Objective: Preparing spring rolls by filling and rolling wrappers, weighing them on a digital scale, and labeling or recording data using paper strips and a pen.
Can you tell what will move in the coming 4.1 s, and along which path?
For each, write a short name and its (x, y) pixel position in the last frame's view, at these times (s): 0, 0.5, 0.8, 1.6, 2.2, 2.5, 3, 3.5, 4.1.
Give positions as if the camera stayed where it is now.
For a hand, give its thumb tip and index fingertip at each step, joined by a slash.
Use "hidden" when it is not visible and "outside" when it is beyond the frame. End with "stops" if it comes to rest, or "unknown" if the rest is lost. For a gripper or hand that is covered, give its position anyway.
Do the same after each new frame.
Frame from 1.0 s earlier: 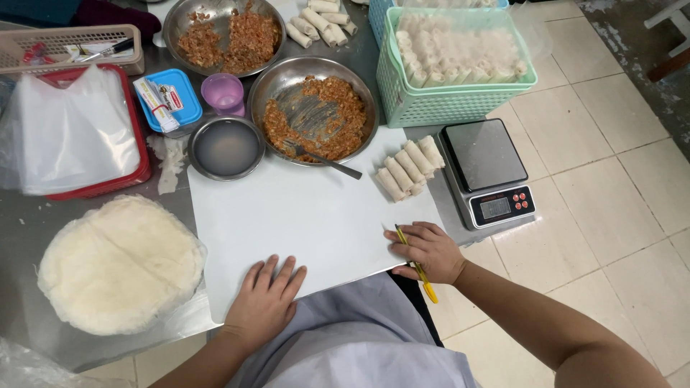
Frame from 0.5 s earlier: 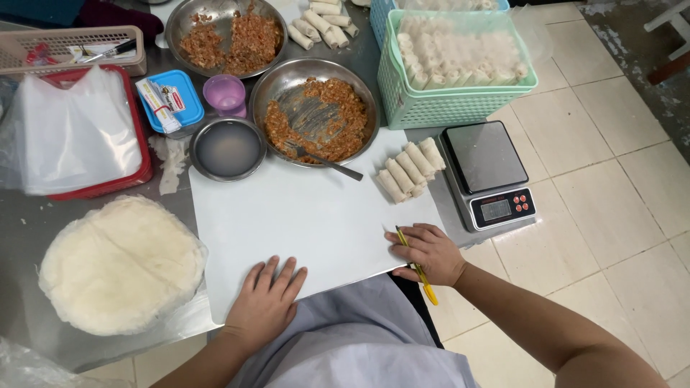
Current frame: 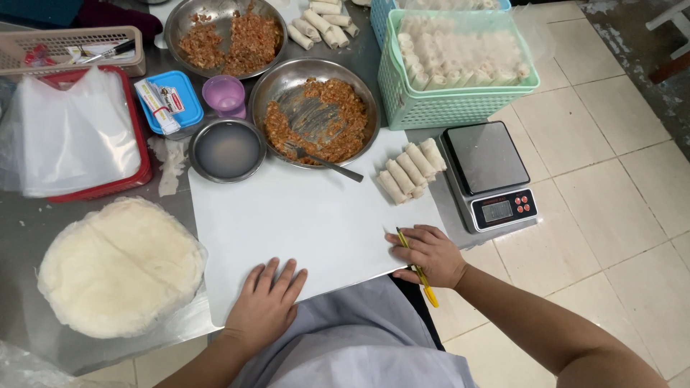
yellow pen: (417, 267) (416, 266) (417, 267) (417, 267) (417, 266) (417, 267) (410, 271) (420, 280) (483, 307)
left hand: (296, 304)/(304, 273) (297, 303)/(304, 272) (296, 303)/(304, 272) (296, 304)/(304, 273) (297, 304)/(304, 272) (296, 303)/(304, 273) (294, 303)/(303, 272) (297, 301)/(299, 283) (204, 351)/(187, 353)
right hand: (393, 275)/(393, 250) (393, 274)/(393, 250) (393, 275)/(393, 250) (393, 275)/(393, 250) (393, 275)/(393, 251) (392, 274)/(393, 250) (384, 266)/(390, 246) (400, 260)/(402, 258) (480, 298)/(487, 293)

